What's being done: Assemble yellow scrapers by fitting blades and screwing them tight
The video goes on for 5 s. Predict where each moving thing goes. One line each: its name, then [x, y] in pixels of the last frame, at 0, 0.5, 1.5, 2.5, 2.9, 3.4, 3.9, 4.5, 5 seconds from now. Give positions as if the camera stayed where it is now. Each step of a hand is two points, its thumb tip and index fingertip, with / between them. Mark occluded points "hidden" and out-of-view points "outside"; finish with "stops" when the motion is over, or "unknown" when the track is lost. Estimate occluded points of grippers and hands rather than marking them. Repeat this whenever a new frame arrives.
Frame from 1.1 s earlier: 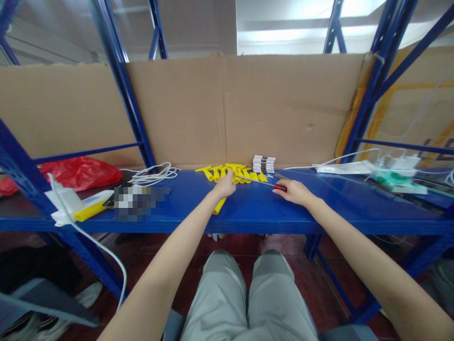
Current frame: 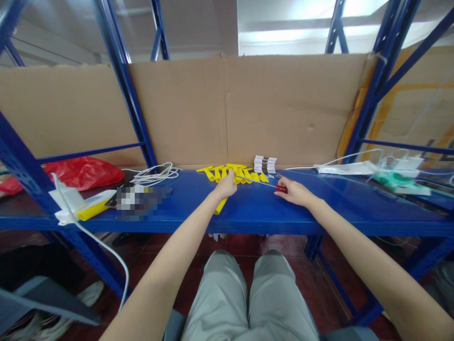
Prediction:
red-handled screwdriver: [275, 187] [275, 186] [275, 186] [276, 187] [275, 186] [276, 186] [276, 190] [284, 189] [293, 188]
left hand: [233, 183]/[235, 174] [233, 183]/[234, 174] [233, 184]/[235, 175] [233, 183]/[234, 174] [232, 183]/[234, 174] [233, 184]/[234, 174] [236, 184]/[235, 178] [240, 190]/[237, 183] [238, 190]/[236, 183]
right hand: [276, 190]/[277, 189] [276, 189]/[275, 187] [276, 188]/[277, 189] [275, 190]/[278, 190] [275, 189]/[277, 191] [276, 189]/[277, 190] [278, 191]/[279, 192] [286, 189]/[285, 190] [298, 188]/[296, 188]

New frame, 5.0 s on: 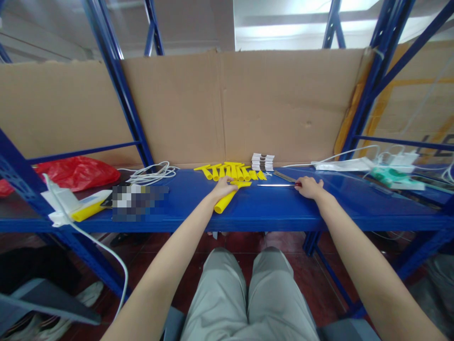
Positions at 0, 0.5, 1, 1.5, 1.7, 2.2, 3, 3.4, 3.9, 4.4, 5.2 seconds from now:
yellow scraper: [228, 197] [231, 197] [238, 195] [240, 195] [241, 195] [240, 195] [241, 197] [243, 200] [244, 203] [243, 202] [240, 196]
black and white card sleeve: hidden hidden hidden hidden hidden hidden [263, 156] [263, 156] [261, 160] [265, 151] [288, 155]
left hand: [236, 188]/[233, 181] [239, 189]/[235, 183] [237, 187]/[235, 183] [235, 184]/[235, 181] [233, 183]/[235, 181] [231, 185]/[234, 182] [233, 187]/[237, 184] [236, 189]/[240, 184] [237, 189]/[242, 185] [236, 189]/[240, 184] [225, 167]/[226, 162]
right hand: [296, 186]/[294, 185] [296, 186]/[294, 185] [296, 186]/[293, 185] [294, 182]/[294, 178] [295, 182]/[294, 178] [291, 183]/[289, 177] [275, 167]/[274, 166] [270, 160]/[274, 159] [266, 160]/[265, 160] [270, 154]/[272, 152] [291, 160]/[301, 159]

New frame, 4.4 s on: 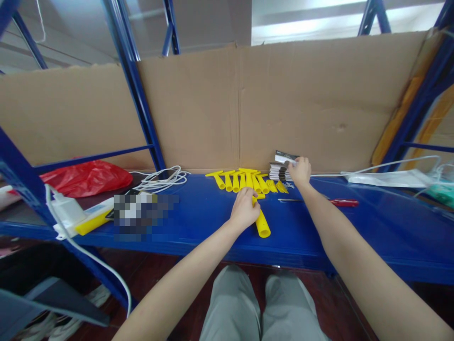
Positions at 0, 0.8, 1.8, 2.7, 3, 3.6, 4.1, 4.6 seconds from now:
yellow scraper: [261, 219] [257, 211] [257, 210] [249, 196] [245, 190] [248, 183] [247, 182] [251, 183]
black and white card sleeve: [287, 158] [316, 165] [303, 169] [290, 172] [285, 173] [281, 180] [270, 183] [272, 182]
left hand: [254, 203]/[258, 198] [241, 176]/[243, 171] [258, 192]/[251, 199] [254, 180]/[254, 184] [239, 173]/[243, 174] [230, 173]/[231, 175] [238, 175]/[238, 173] [242, 179]/[243, 175]
right hand: [292, 162]/[294, 160] [319, 170]/[333, 170] [312, 169]/[320, 170] [303, 170]/[308, 171] [297, 173]/[299, 171] [294, 177]/[294, 173] [283, 185]/[285, 180] [281, 186]/[284, 183]

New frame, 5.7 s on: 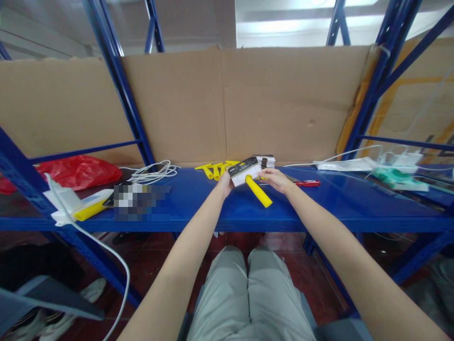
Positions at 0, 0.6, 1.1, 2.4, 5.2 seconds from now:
yellow scraper: [255, 188] [262, 188] [265, 189] [265, 191] hidden
black and white card sleeve: [245, 170] [247, 169] [246, 172] [243, 178] [333, 170]
left hand: [236, 165]/[242, 166] [237, 167]/[243, 167] [237, 164]/[241, 165] [235, 178]/[236, 171] [238, 177]/[242, 175]
right hand: [256, 174]/[258, 173] [257, 171]/[258, 171] [256, 172]/[258, 171] [250, 183]/[252, 176] [336, 181]/[331, 181]

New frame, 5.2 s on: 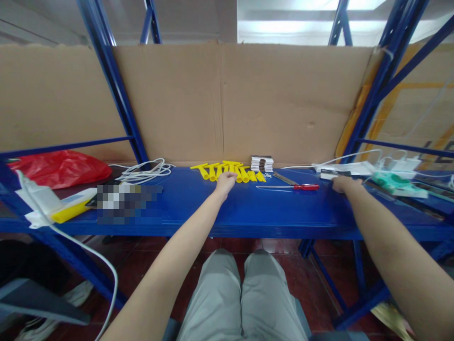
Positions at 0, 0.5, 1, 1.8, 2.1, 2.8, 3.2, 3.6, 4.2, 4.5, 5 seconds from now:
yellow scraper: hidden [368, 193] [365, 191] [359, 187] stops
black and white card sleeve: [335, 174] [338, 172] [340, 174] [345, 176] stops
yellow scraper handle: [203, 171] [203, 171] [203, 171] [203, 171] [203, 171] [201, 170] [202, 167] [198, 169] [201, 149] [210, 144] [221, 149]
left hand: [235, 179]/[238, 176] [236, 178]/[240, 176] [237, 179]/[241, 176] [233, 181]/[237, 178] [228, 182]/[228, 176] [205, 175]/[203, 173] [202, 176]/[200, 170] [201, 174]/[199, 172] [211, 159]/[206, 154] [218, 163]/[213, 157] [227, 159]/[218, 149]

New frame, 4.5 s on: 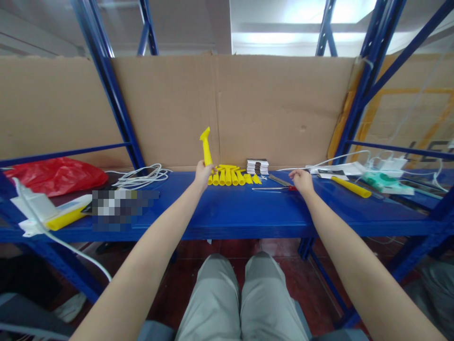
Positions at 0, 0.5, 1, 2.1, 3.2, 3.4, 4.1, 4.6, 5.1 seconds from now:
yellow scraper handle: [206, 149] [217, 153] [217, 171] [220, 194] stops
metal scraper blade: [279, 181] [279, 181] [279, 181] [279, 181] [277, 180] [277, 180] [278, 178] [265, 178] [243, 175]
left hand: [214, 166]/[210, 161] [223, 163]/[214, 153] [222, 166]/[215, 150] [237, 192]/[240, 188] [239, 194]/[243, 191] [240, 194]/[243, 190] stops
right hand: [295, 175]/[288, 176] [294, 176]/[287, 177] [294, 177]/[286, 178] [289, 182]/[284, 183] [287, 183]/[284, 183] [285, 182]/[284, 184] [286, 179]/[283, 181] [275, 178]/[272, 182] [254, 176]/[255, 179]

